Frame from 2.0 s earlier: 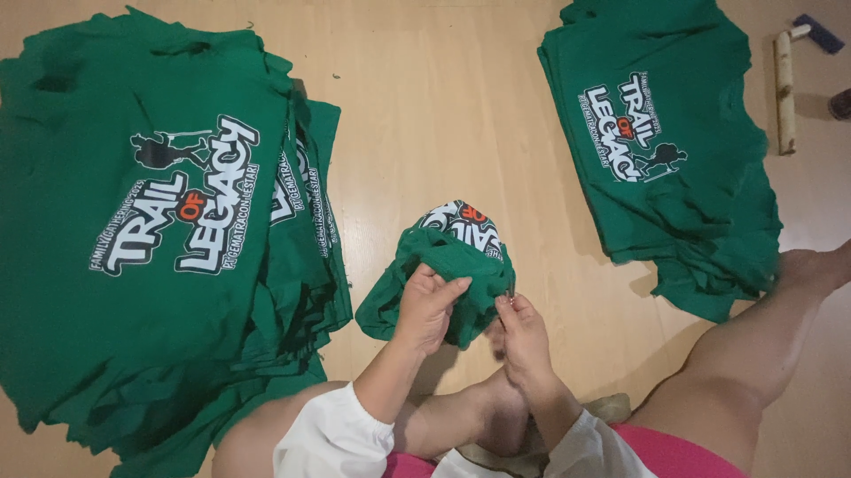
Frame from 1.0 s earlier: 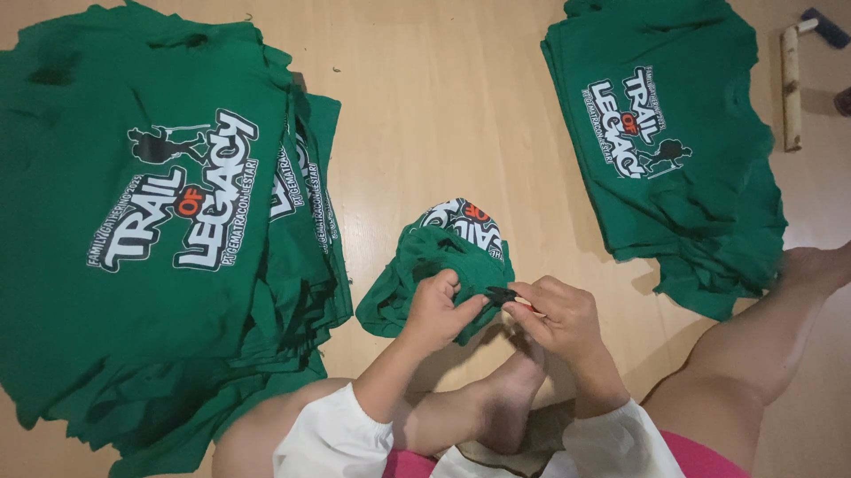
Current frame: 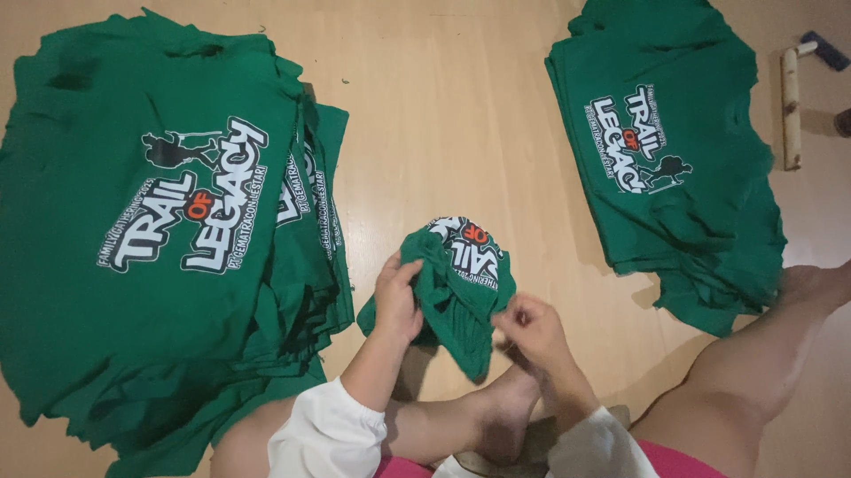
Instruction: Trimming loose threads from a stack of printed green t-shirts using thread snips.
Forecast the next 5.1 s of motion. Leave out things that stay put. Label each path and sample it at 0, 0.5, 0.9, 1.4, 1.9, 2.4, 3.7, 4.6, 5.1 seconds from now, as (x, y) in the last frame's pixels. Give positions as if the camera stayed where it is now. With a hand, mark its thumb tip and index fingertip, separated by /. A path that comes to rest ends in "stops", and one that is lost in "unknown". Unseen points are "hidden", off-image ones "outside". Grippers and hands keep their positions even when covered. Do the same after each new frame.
green printed t-shirt: (452, 285) (460, 297) (476, 307) (461, 296) (454, 295) (449, 301) (447, 295) (457, 292) (457, 293)
red and black thread snips: (537, 279) (543, 257) (555, 241) (544, 233) (539, 286) (532, 287) (511, 281) (545, 287) (530, 298)
left hand: (421, 261)/(415, 247) (433, 287)/(436, 277) (438, 291)/(435, 276) (484, 313)/(483, 308) (419, 259)/(455, 254) (403, 244)/(426, 227) (428, 296)/(426, 225) (450, 300)/(441, 233) (451, 297)/(441, 234)
right hand: (493, 318)/(508, 325) (516, 279)/(531, 269) (535, 271)/(546, 257) (513, 261)/(526, 248) (502, 281)/(521, 294) (495, 289)/(518, 298) (474, 294)/(496, 291) (506, 283)/(522, 290) (493, 287)/(510, 301)

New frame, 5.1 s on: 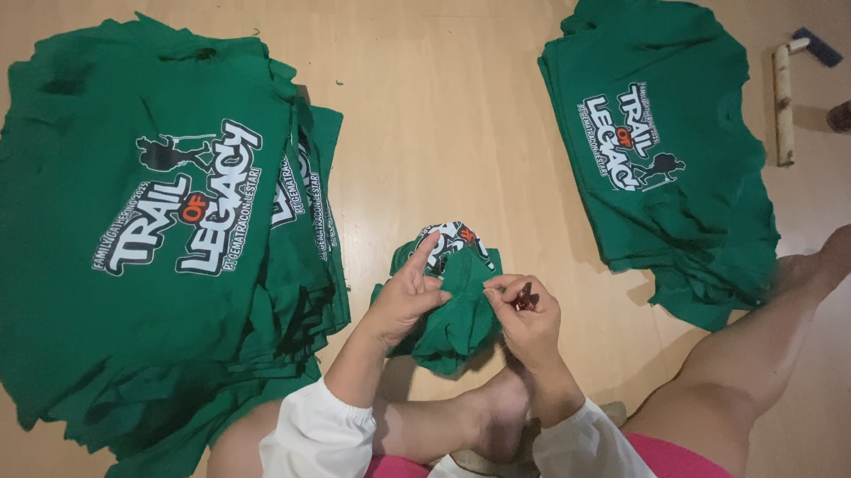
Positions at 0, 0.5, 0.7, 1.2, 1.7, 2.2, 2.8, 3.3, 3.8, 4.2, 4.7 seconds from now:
green printed t-shirt: (452, 295) (448, 291) (449, 294) (448, 292) (443, 295) (445, 289) (444, 309) (450, 315) (453, 308) (449, 295) (449, 293)
red and black thread snips: (524, 299) (500, 318) (519, 297) (501, 320) (521, 282) (503, 281) (500, 281) (508, 278) (506, 278) (502, 292) (510, 288)
left hand: (447, 298)/(436, 236) (454, 309)/(443, 241) (458, 312)/(450, 242) (464, 319)/(454, 241) (400, 276)/(409, 228) (449, 317)/(426, 237) (430, 277)/(438, 240) (428, 268)/(425, 234) (448, 313)/(423, 231) (441, 301)/(406, 227) (441, 301)/(409, 226)
right hand: (487, 288)/(504, 302) (471, 308)/(488, 320) (481, 302)/(504, 312) (473, 312)/(493, 322) (495, 281)/(494, 289) (480, 291)/(485, 292) (478, 291)/(484, 293) (489, 274)/(488, 282) (483, 281)/(483, 286) (456, 311)/(493, 274) (481, 288)/(481, 292)

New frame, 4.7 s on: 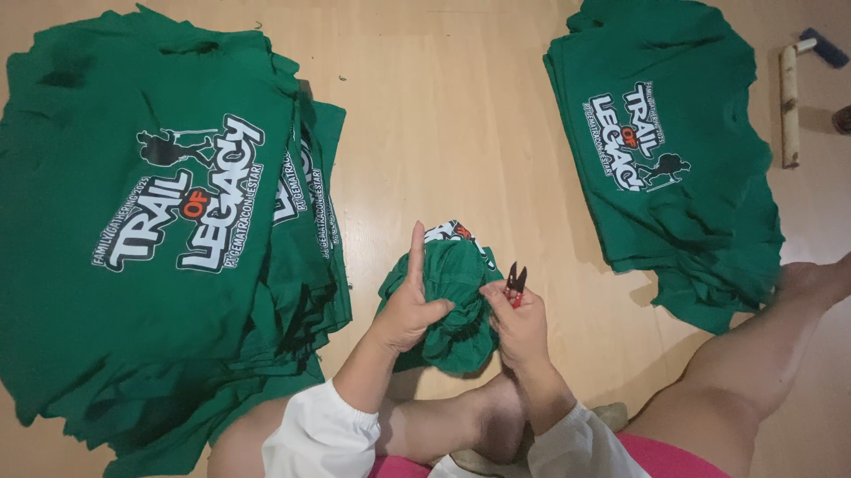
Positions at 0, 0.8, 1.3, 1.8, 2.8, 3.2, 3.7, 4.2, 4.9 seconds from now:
red and black thread snips: (513, 288) (519, 275) (527, 278) (508, 282) (500, 279) (496, 277) (525, 285) (513, 280) (506, 260)
left hand: (444, 301)/(412, 225) (452, 314)/(418, 226) (435, 294)/(410, 225) (447, 292)/(424, 232) (423, 262)/(434, 232) (430, 275)/(436, 231) (430, 292)/(442, 235) (428, 269)/(441, 244) (432, 283)/(432, 252)
right hand: (484, 288)/(484, 292) (502, 273)/(504, 280) (494, 280)/(494, 279) (483, 288)/(482, 287) (470, 347)/(442, 329) (473, 291)/(477, 289) (507, 293)/(508, 297) (486, 285)/(483, 270) (484, 271)/(480, 264)

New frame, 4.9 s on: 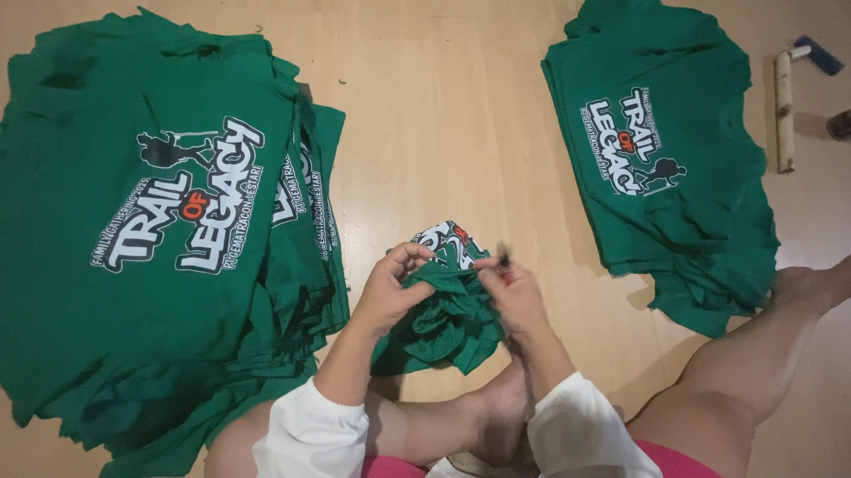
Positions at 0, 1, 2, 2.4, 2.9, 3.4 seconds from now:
green printed t-shirt: (445, 300) (412, 285) (480, 254) (484, 226) (479, 207) (474, 190)
red and black thread snips: (504, 263) (442, 358) (536, 296) stops
left hand: (431, 285)/(431, 255) (441, 292)/(440, 283) (435, 299)/(417, 243) (449, 251)/(419, 248) (370, 130)/(340, 98) (439, 283)/(435, 276)
right hand: (482, 275)/(479, 267) (436, 347)/(447, 355) (618, 179)/(615, 157) (520, 228)/(529, 219) (549, 178)/(542, 161) (511, 255)/(516, 231)

